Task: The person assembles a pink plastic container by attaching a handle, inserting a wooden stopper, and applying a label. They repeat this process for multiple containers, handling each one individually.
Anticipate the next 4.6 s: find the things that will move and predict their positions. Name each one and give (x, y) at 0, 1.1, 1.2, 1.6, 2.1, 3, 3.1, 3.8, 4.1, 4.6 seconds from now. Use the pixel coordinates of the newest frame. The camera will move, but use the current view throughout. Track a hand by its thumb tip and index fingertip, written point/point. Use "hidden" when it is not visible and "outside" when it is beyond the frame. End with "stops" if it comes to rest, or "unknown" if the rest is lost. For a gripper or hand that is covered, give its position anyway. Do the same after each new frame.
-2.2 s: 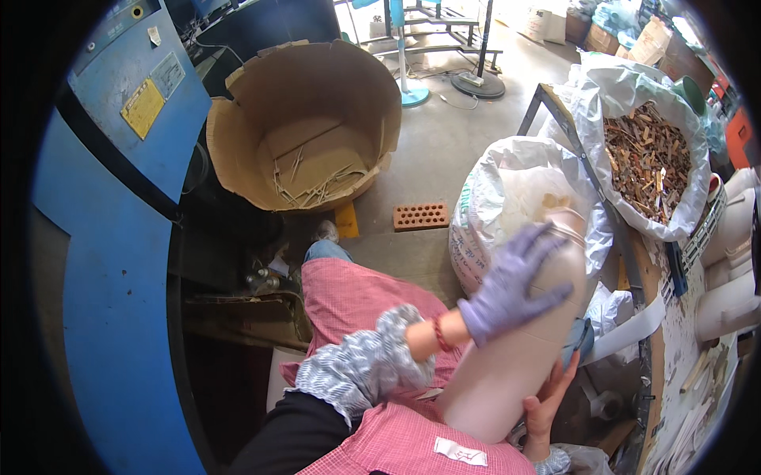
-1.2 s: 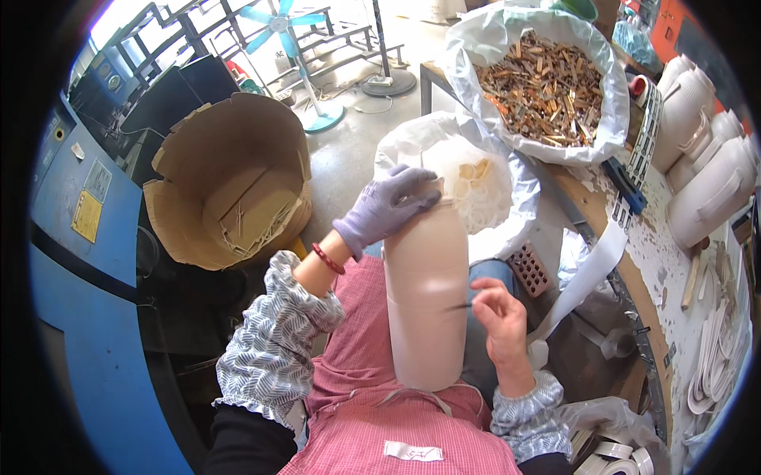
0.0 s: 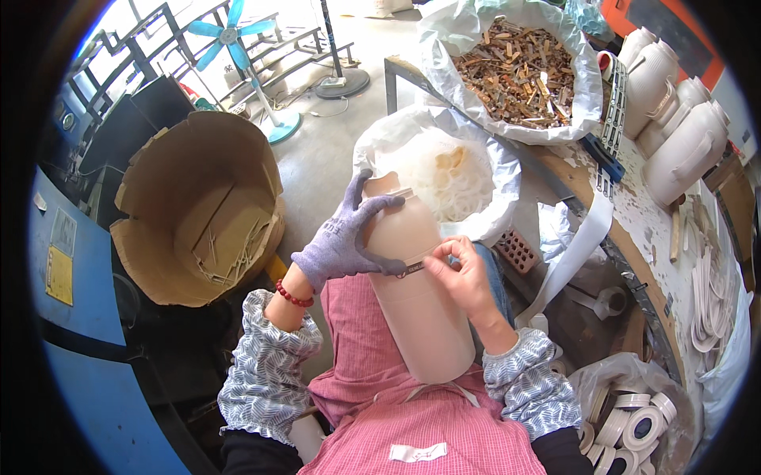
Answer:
pink plastic thermos shell with handle: (416, 285) (300, 243) (281, 250) (271, 275) (180, 230) (431, 215) (424, 216) (439, 230) (459, 234) (466, 247)
translucent sealing ring: hidden hidden hidden (456, 206) (479, 230) (522, 203) (508, 203) hidden hidden hidden
left hand: (397, 274)/(399, 199) (231, 269)/(215, 249) (214, 258)/(200, 252) (193, 271)/(195, 287) (145, 187)/(135, 176) (504, 249)/(503, 168) (499, 251)/(502, 170) (485, 283)/(504, 232) (495, 292)/(526, 243) (488, 311)/(516, 293)
right hand: (420, 265)/(434, 259) (380, 264)/(367, 254) (417, 176)/(421, 170) (448, 198)/(448, 199) (479, 228)/(476, 234) (518, 223)/(513, 206) (509, 226)/(505, 215) (484, 274)/(486, 270) (502, 283)/(501, 283) (498, 329)/(490, 316)

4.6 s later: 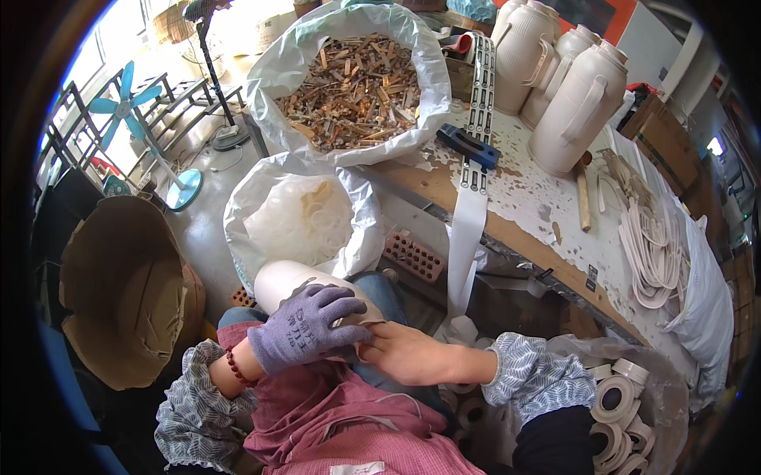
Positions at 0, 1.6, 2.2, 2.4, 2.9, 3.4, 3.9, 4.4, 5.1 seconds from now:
pink plastic thermos shell with handle: (307, 297) (339, 310) (325, 333) (327, 332) (275, 340) (275, 384) (326, 383) (332, 388) (326, 392)
small dark label sticker: hidden (323, 278) (307, 299) (312, 295) hidden hidden hidden hidden hidden
long backing strip of labels: (473, 178) (462, 188) (462, 195) (466, 197) (459, 190) stops
small copper-colored trim piece: hidden hidden hidden hidden hidden hidden (315, 129) (312, 175) (299, 328)
left hand: (349, 351)/(369, 330) (382, 218)/(386, 206) (313, 249)/(309, 229) (312, 242)/(304, 221) (187, 293)/(192, 295) (254, 394)/(242, 369) (296, 359)/(294, 341) (310, 343)/(306, 318) (301, 347)/(302, 325)
right hand: (373, 363)/(363, 352) (468, 154)/(468, 145) (453, 207)/(457, 193) (459, 210)/(461, 196) (371, 317)/(366, 290) (354, 337)/(347, 323) (313, 138)/(321, 128) (310, 185)/(315, 177) (315, 329)/(306, 319)

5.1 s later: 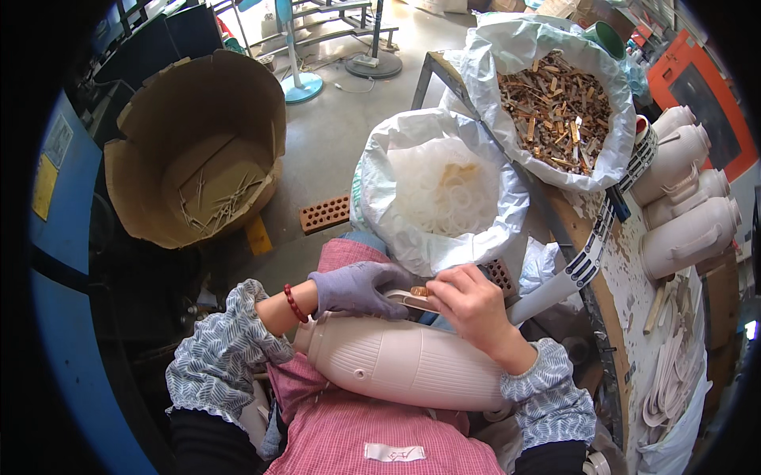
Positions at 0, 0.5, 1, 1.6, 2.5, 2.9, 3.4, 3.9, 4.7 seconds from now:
pink plastic thermos shell with handle: (402, 362) (401, 358) (426, 332) (404, 344) (401, 336) (500, 364) (463, 322) (464, 290) (376, 242)
small copper-colored trim piece: (420, 291) (413, 300) hidden hidden hidden hidden (491, 251) (485, 201) (350, 165)
small copper-colored trim piece: hidden hidden (529, 133) (426, 322) hidden hidden hidden hidden hidden
pink plastic base ring: hidden hidden hidden hidden hidden hidden hidden (593, 469) (435, 409)
left hand: (406, 309)/(411, 286) (401, 309)/(406, 296) (406, 347)/(413, 318) (397, 346)/(416, 311) (373, 381)/(387, 350) (447, 311)/(464, 285) (434, 198)/(442, 203) (407, 186)/(427, 197) (269, 205)/(300, 207)
right hand: (434, 299)/(435, 286) (431, 308)/(434, 303) (528, 130)/(536, 134) (428, 333)/(425, 318) (396, 387)/(402, 355) (523, 353)/(523, 341) (566, 459)/(570, 456) (588, 472)/(601, 467) (430, 439)/(434, 406)

